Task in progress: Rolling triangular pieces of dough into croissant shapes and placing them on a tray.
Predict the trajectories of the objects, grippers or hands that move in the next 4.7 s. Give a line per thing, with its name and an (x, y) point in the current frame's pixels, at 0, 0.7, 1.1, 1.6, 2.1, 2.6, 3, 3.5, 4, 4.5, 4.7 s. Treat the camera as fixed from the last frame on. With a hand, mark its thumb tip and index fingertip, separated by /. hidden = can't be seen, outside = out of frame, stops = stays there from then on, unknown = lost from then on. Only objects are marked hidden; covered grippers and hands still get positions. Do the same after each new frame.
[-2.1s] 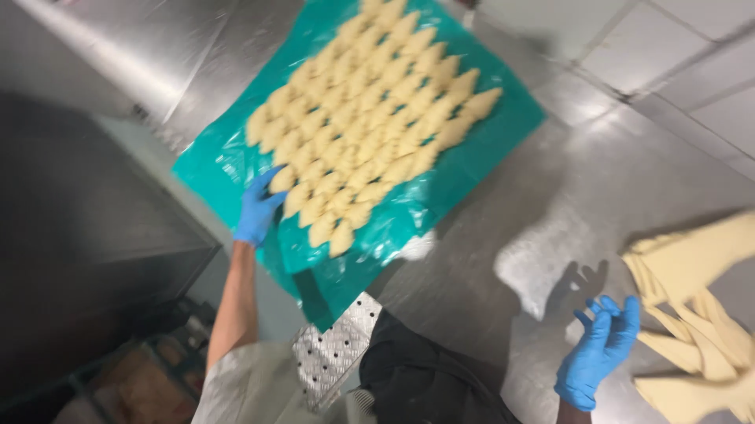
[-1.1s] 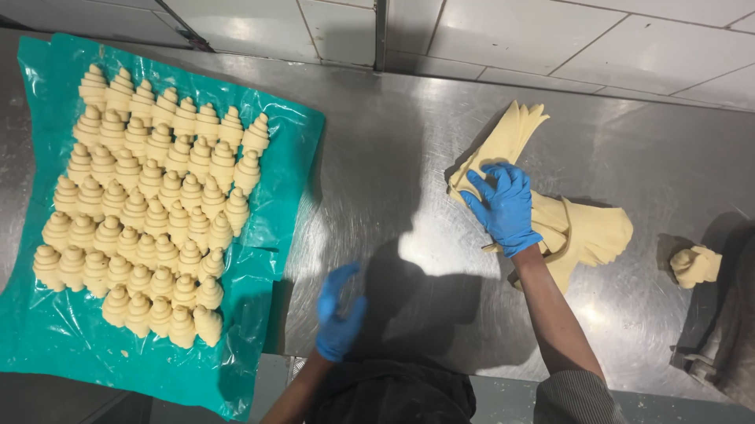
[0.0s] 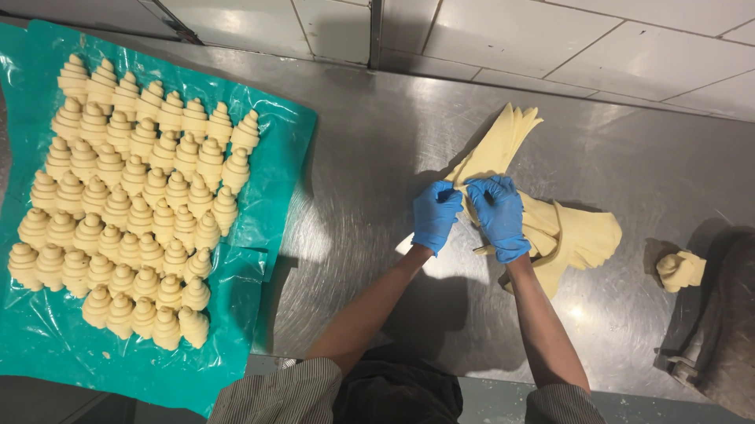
croissant dough piece: (490, 155) (489, 154) (487, 161) (529, 123) (459, 187) (394, 247) (396, 260) (394, 249) (395, 246) (395, 231) (398, 236)
left hand: (461, 192)/(458, 188) (462, 190)/(456, 188) (459, 193)/(454, 192) (458, 194)/(451, 193) (460, 194)/(448, 185) (381, 273)/(391, 260) (379, 292)/(389, 275) (406, 333)/(397, 287) (411, 335)/(397, 284) (409, 339)/(395, 289) (404, 334)/(390, 286)
right hand: (471, 191)/(471, 184) (468, 194)/(474, 181) (491, 176)/(494, 176) (574, 86)/(571, 98) unknown

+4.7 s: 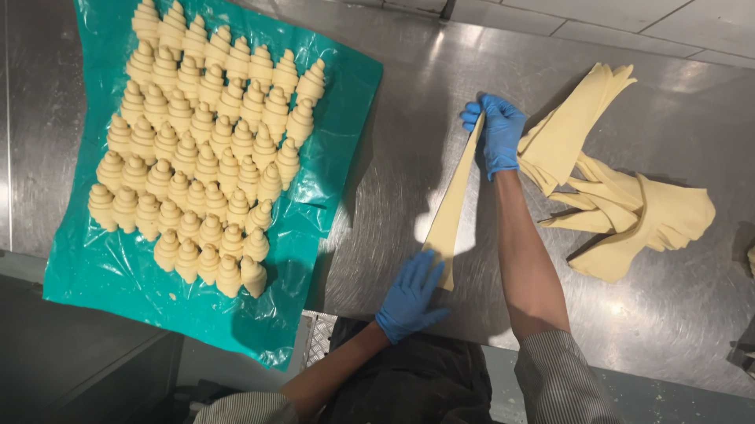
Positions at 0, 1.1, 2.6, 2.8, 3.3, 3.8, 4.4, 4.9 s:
croissant dough piece: (451, 212) (445, 219) (445, 214) (442, 221) (445, 218) (446, 212) (460, 202) (467, 227)
left hand: (447, 313)/(437, 262) (423, 335)/(420, 283) (444, 299)/(435, 245) (442, 307)/(434, 251) (437, 261)/(438, 233) (434, 238)/(440, 214) (450, 213)/(455, 189) (458, 233)/(465, 212)
right hand: (486, 100)/(479, 99) (423, 316)/(433, 287) (431, 272)/(443, 242) (430, 283)/(440, 254) (442, 257)/(445, 240) (444, 239)/(450, 219) (458, 223)/(470, 166) (482, 248)/(481, 194)

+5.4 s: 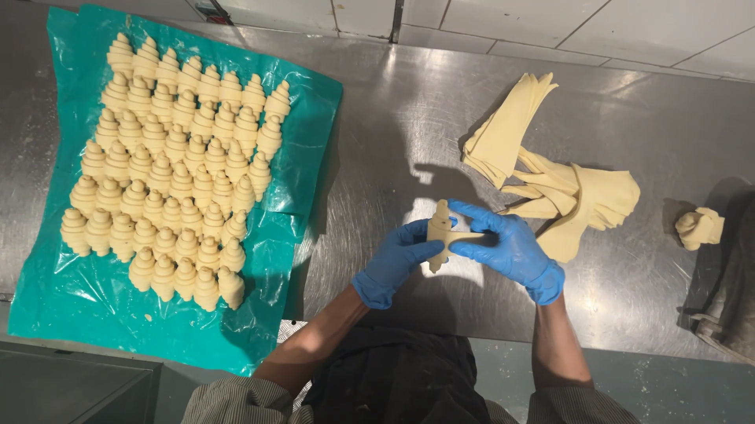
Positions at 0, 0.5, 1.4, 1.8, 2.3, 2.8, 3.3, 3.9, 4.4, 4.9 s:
croissant dough piece: (440, 236) (443, 237) (442, 226) (447, 224) (438, 221) (152, 267) (144, 269) (134, 266) stops
croissant dough piece: (505, 133) (505, 133) (505, 133) (505, 133) (505, 133) (505, 133) (505, 133) (518, 126) (524, 125) (618, 13)
left hand: (435, 245)/(442, 227) (436, 244)/(445, 225) (438, 234)/(449, 220) (437, 234)/(446, 215) (433, 234)/(440, 213) (180, 274)/(153, 255) (151, 287)/(131, 262) (260, 275)/(220, 255) (416, 292)/(415, 264) (445, 247)/(451, 227)
right hand: (456, 251)/(453, 207) (461, 244)/(460, 204) (461, 233)/(465, 193) (464, 226)/(469, 189) (452, 215)/(452, 184) (415, 220)/(417, 192) (444, 218)/(448, 194) (475, 175)/(500, 134) (539, 119)/(539, 133) outside

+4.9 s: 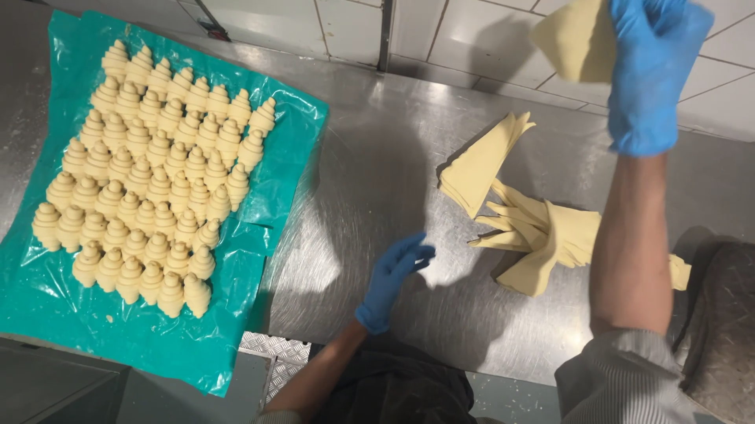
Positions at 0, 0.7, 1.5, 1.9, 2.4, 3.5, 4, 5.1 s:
croissant dough piece: (578, 41) (387, 262) (397, 248) (398, 240) (401, 224) (398, 226) (397, 230) (396, 219)
left hand: (414, 256)/(422, 236) (384, 287)/(391, 274) (396, 323)/(397, 313) (420, 312)/(405, 264) (420, 315)/(406, 266) (395, 310)/(376, 265) (397, 339)/(386, 287) (407, 300)/(392, 249)
right hand: outside/(608, 30) (428, 258)/(416, 255) (400, 220)/(392, 214) (404, 204)/(397, 202) (411, 149)/(402, 154) (400, 298)/(415, 269) (388, 321)/(399, 292) (391, 277)/(396, 248)

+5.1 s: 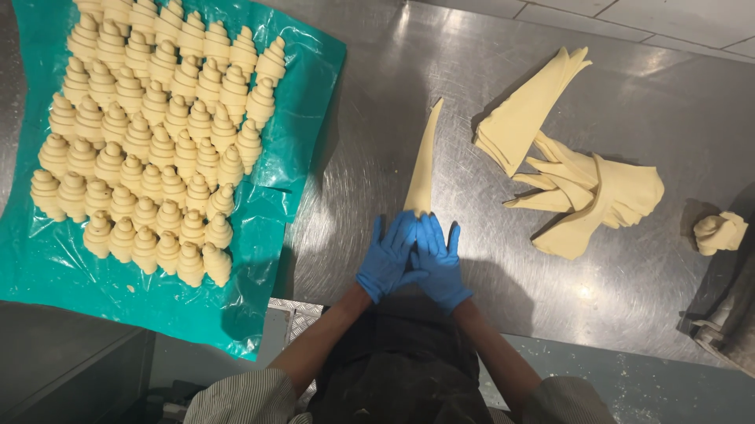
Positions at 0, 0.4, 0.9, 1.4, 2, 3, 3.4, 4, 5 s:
croissant dough piece: (420, 194) (420, 200) (421, 199) (429, 191) (439, 212) (448, 221) (445, 220) (446, 216) (336, 225)
left hand: (429, 277)/(415, 224) (414, 244)/(417, 218) (415, 226)/(419, 200) (420, 206)/(425, 180) (434, 221)/(439, 200) (439, 232)/(452, 208) (442, 226)/(455, 205) (444, 221)/(455, 200) (314, 230)/(332, 207)
right hand: (412, 253)/(419, 223) (423, 240)/(422, 223) (419, 226)/(423, 206) (435, 209)/(468, 160) (458, 225)/(452, 179) (470, 228)/(469, 180) (467, 224)/(469, 180) (468, 218)/(472, 177) (616, 324)/(634, 319)

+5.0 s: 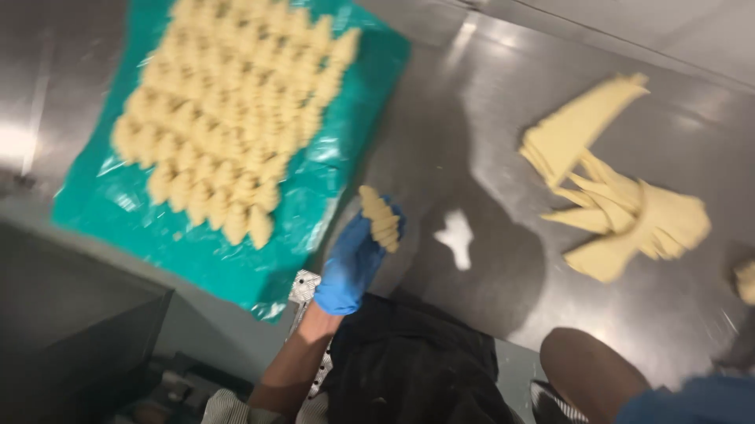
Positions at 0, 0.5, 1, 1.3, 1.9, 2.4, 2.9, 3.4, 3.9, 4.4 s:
croissant dough piece: (380, 218) (135, 208) (150, 164) (148, 167) (147, 183) stops
croissant dough piece: (574, 130) (574, 130) (574, 130) (574, 130) (574, 130) (574, 130) (603, 135) (612, 134) (600, 136) (597, 136)
left hand: (361, 219)/(380, 199) (156, 215)/(128, 197) (161, 175)/(140, 152) (151, 175)/(129, 152) (391, 241)/(376, 211) (518, 239)/(521, 219) (548, 179)/(563, 151) (559, 173)/(564, 166) (557, 179)/(570, 137) (555, 183)/(550, 130)

